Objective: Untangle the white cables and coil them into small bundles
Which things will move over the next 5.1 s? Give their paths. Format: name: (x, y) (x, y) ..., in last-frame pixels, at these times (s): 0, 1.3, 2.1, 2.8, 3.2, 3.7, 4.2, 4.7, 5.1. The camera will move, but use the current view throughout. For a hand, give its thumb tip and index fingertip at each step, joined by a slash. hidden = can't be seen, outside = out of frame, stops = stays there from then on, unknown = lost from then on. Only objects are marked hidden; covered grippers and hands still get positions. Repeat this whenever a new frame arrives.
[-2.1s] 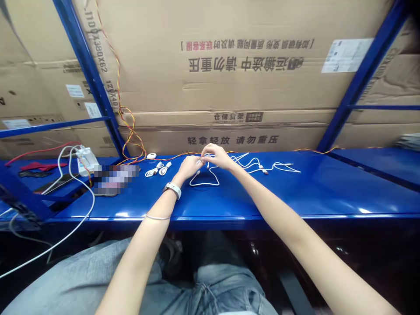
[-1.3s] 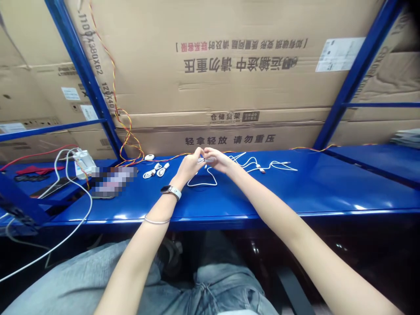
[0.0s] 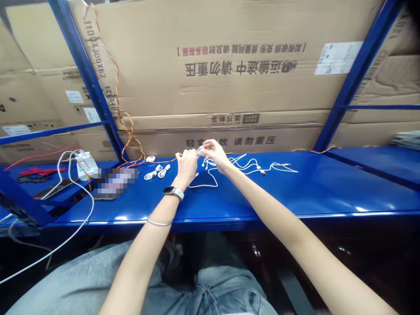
white cable: (199, 151) (161, 168) stops
white USB cable: (215, 179) (214, 173) (209, 156) (194, 159) (190, 160) (189, 163) (198, 160) (196, 166) (180, 159)
left hand: (198, 155)/(196, 156) (196, 166)/(191, 172) (198, 160)/(200, 164) (187, 146)/(197, 151) (198, 155)/(197, 155) (173, 145)/(175, 152) (209, 157)/(209, 157) (198, 147)/(197, 156) (173, 140)/(176, 150)
right hand: (201, 151)/(204, 145) (213, 163)/(213, 162) (211, 142)/(215, 146) (191, 168)/(188, 169) (187, 172)/(186, 174) (205, 162)/(200, 158) (204, 153)/(206, 155) (203, 163)/(203, 164) (213, 170)/(216, 171)

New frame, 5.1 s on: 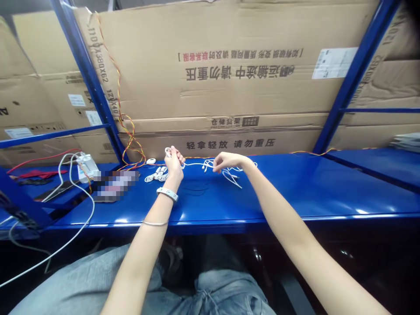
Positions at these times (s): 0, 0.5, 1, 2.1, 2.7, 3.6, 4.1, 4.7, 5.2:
white USB cable: (180, 161) (202, 161) (200, 163) (201, 166) (187, 158) (197, 167) (198, 162) (194, 151) (190, 150)
left hand: (174, 143)/(177, 152) (214, 159)/(214, 156) (211, 159)/(209, 160) (214, 163)/(211, 167) (190, 144)/(191, 152) (209, 170)/(204, 170) (207, 167)/(200, 171) (202, 156)/(203, 152) (195, 153)/(198, 154)
right hand: (213, 173)/(216, 173) (205, 153)/(207, 155) (202, 155)/(204, 157) (203, 155)/(204, 154) (197, 173)/(193, 165) (199, 164)/(197, 160) (200, 162)/(194, 156) (198, 154)/(198, 152) (191, 159)/(190, 164)

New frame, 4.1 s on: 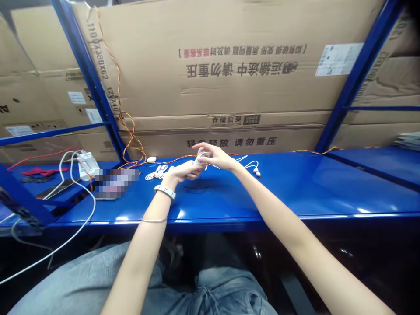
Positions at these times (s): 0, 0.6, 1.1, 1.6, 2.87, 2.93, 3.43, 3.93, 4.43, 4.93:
white USB cable: (199, 160) (195, 149) (191, 148) (199, 155) (205, 163) (205, 162) (206, 160) (187, 148) (179, 150) (198, 156)
black twist tie: hidden hidden hidden hidden hidden hidden hidden (200, 179) (203, 164) (200, 162)
left hand: (207, 165)/(201, 170) (203, 154)/(204, 150) (195, 152)/(199, 152) (207, 164)/(206, 159) (212, 163)/(207, 171) (212, 163)/(207, 170) (210, 165)/(208, 168) (190, 151)/(190, 155) (185, 150)/(183, 155) (203, 156)/(199, 163)
right hand: (200, 161)/(195, 154) (199, 152)/(198, 150) (192, 157)/(190, 163) (200, 156)/(200, 153) (203, 154)/(207, 160) (202, 154)/(207, 162) (205, 155)/(207, 154) (204, 179)/(201, 178) (205, 165)/(206, 168) (199, 160)/(199, 162)

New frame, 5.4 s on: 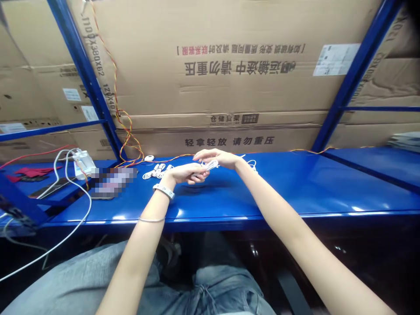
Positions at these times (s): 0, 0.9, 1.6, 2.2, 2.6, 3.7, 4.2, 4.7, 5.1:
white USB cable: (207, 166) (200, 154) (201, 161) (201, 161) (201, 158) (180, 144) (172, 147) (169, 154) (167, 160)
white USB cable: (245, 162) (245, 162) (245, 162) (245, 162) (245, 162) (245, 162) (245, 162) (245, 162) (229, 161)
left hand: (209, 169)/(202, 176) (202, 158)/(199, 162) (202, 164)/(200, 165) (205, 163)/(203, 169) (205, 163)/(202, 157) (183, 145)/(185, 148) (175, 147)/(180, 150) (178, 168)/(176, 168) (182, 165)/(179, 163)
right hand: (205, 163)/(196, 160) (204, 159)/(202, 160) (203, 165)/(203, 170) (200, 159)/(201, 160) (202, 158)/(204, 159) (209, 152)/(210, 152) (211, 153)/(214, 153) unknown

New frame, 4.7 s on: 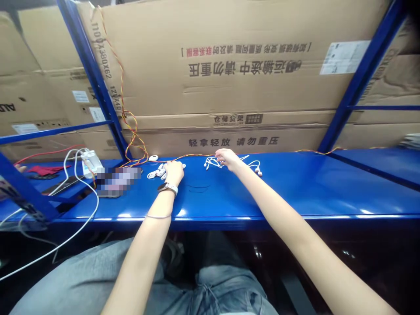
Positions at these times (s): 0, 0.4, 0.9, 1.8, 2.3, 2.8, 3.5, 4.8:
white USB cable: (174, 154) (172, 160) (169, 167) stops
white USB cable: (239, 161) (233, 162) (212, 154) (203, 168) (203, 168) (197, 161) (198, 164) (180, 152)
left hand: (181, 168)/(180, 168) (186, 165)/(183, 163) (201, 161)/(199, 157) (189, 149)/(192, 152) (189, 153)/(191, 156) (200, 153)/(199, 157) (203, 157)/(199, 161) (177, 141)/(178, 144)

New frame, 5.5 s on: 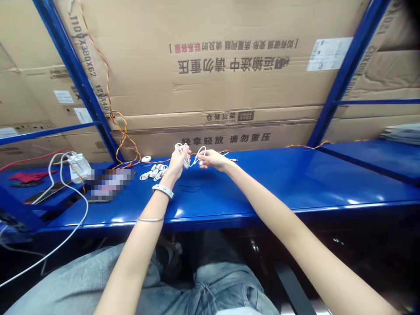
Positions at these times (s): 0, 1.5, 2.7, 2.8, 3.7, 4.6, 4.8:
white USB cable: (186, 156) (197, 162) (177, 147) (176, 146) (196, 154) stops
black twist tie: hidden hidden (202, 185) (201, 185) (197, 158) stops
left hand: (190, 146)/(189, 150) (206, 167)/(197, 172) unknown
right hand: (194, 157)/(197, 160) (193, 154)/(199, 162) (206, 186)/(204, 181) (205, 187)/(204, 185) (196, 160)/(197, 161) (200, 155)/(197, 160) (202, 157)/(197, 160)

